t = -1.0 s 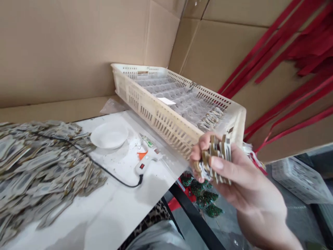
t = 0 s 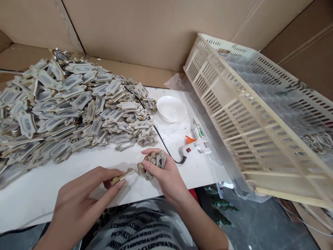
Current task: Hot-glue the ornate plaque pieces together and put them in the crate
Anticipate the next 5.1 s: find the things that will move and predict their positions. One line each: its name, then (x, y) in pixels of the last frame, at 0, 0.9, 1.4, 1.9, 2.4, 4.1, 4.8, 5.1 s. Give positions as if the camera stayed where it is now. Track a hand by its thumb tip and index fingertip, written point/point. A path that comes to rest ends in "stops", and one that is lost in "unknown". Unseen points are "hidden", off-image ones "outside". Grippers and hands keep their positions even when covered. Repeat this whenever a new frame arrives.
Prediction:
gray ornate plaque frame: (121, 178) (125, 164) stops
gray ornate plaque frame: hidden hidden (146, 166) (144, 167) (139, 163) stops
gray ornate plaque frame: hidden hidden hidden (162, 169) (144, 159) stops
gray ornate plaque frame: hidden hidden hidden (171, 161) (174, 166) (153, 162) stops
left hand: (120, 180)/(122, 177) (136, 186)/(139, 182) (136, 177)/(136, 173) (141, 178)/(142, 180) (146, 183)/(152, 177) (66, 185)/(66, 176) (89, 172)/(81, 172) (84, 172)/(77, 177)
right hand: (140, 163)/(143, 155) (152, 162)/(152, 153) (155, 160)/(150, 158) (161, 158)/(154, 150) (164, 161)/(155, 152) (148, 178)/(143, 170) (130, 190)/(122, 181) (133, 187)/(126, 179)

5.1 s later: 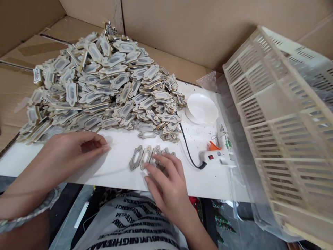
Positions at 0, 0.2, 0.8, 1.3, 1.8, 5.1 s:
stack of translucent oval inserts: (107, 144) (107, 148) (143, 167) (144, 181) (148, 184) (144, 178)
left hand: (109, 147)/(101, 149) (110, 150)/(104, 145) (149, 170)/(140, 160) (142, 179)/(143, 165) (150, 188)/(142, 168) (141, 179)/(138, 169)
right hand: (150, 175)/(145, 166) (153, 172)/(147, 164) (138, 176)/(141, 158) (138, 199)/(139, 168) (147, 195)/(152, 168) (165, 180)/(163, 177)

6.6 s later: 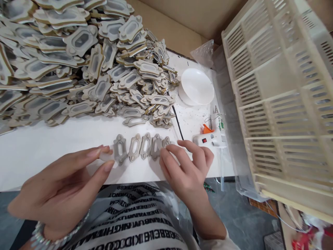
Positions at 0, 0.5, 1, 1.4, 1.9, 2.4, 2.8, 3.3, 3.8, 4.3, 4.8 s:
stack of translucent oval inserts: (107, 156) (106, 156) (106, 156) (114, 162) (126, 168) (97, 153) (101, 151) (100, 151) (103, 152) (106, 161) (100, 156)
right hand: (165, 150)/(161, 155) (164, 149)/(160, 155) (157, 155)/(157, 147) (162, 161)/(160, 153) (140, 181)/(129, 180) (157, 152)/(153, 155) (154, 147)/(150, 154) (151, 149)/(152, 155) (145, 160)/(146, 149) (118, 171)/(111, 169) (127, 170)/(118, 172)

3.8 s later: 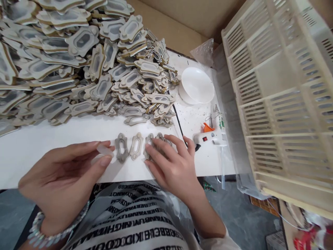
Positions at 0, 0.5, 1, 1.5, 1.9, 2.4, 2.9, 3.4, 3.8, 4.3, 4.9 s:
cream ornate plaque frame: (136, 146) (136, 146) (136, 146) (136, 146) (136, 146) (135, 143) (136, 141) stops
stack of translucent oval inserts: (105, 150) (108, 159) (103, 154) (101, 152) (102, 152) (102, 152) (103, 154) (104, 154) (103, 157) (89, 153) (87, 153)
left hand: (109, 155)/(94, 144) (112, 162)/(101, 154) (110, 161)/(90, 149) (107, 153)/(92, 146) (105, 156)/(91, 148) (106, 156)/(92, 148) (107, 157)/(96, 148) (107, 156)/(95, 148) (109, 164)/(94, 153) (99, 159)/(80, 146) (94, 159)/(78, 146)
right hand: (146, 158)/(147, 148) (120, 168)/(112, 167) (128, 167)/(120, 170) (141, 149)/(136, 149) (136, 150)/(134, 153) (141, 149)/(138, 150) (140, 147)/(139, 150) (132, 156)/(133, 146) (114, 166)/(108, 166) (127, 160)/(119, 164) (124, 150)/(123, 159)

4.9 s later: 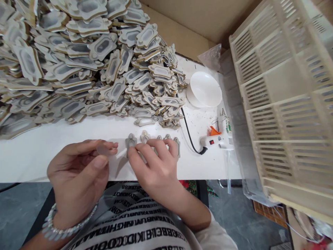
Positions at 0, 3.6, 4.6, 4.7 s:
right hand: (134, 149)/(133, 158) (136, 163)/(133, 148) (231, 156)/(240, 150) (234, 157)/(242, 149)

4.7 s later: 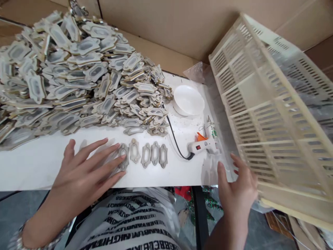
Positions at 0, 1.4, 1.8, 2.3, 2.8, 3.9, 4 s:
gray ornate plaque frame: (163, 156) (163, 156) (163, 156) (163, 155) (178, 161) (168, 136) (160, 125)
white hot glue gun with orange trigger: (209, 142) (254, 160) (299, 169) (268, 166) (217, 138) (232, 128) (225, 142)
left hand: (116, 167)/(125, 160) (228, 165)/(228, 159) (189, 168)/(192, 155) (159, 163)/(164, 148) (171, 169)/(175, 160) (167, 136)/(165, 129) (161, 129)/(158, 122)
right hand: (220, 162)/(228, 154) (235, 172)/(221, 154) (248, 158)/(262, 144) (228, 158)/(231, 164) (186, 148)/(186, 150) (186, 136)/(184, 135) (189, 140)/(184, 139)

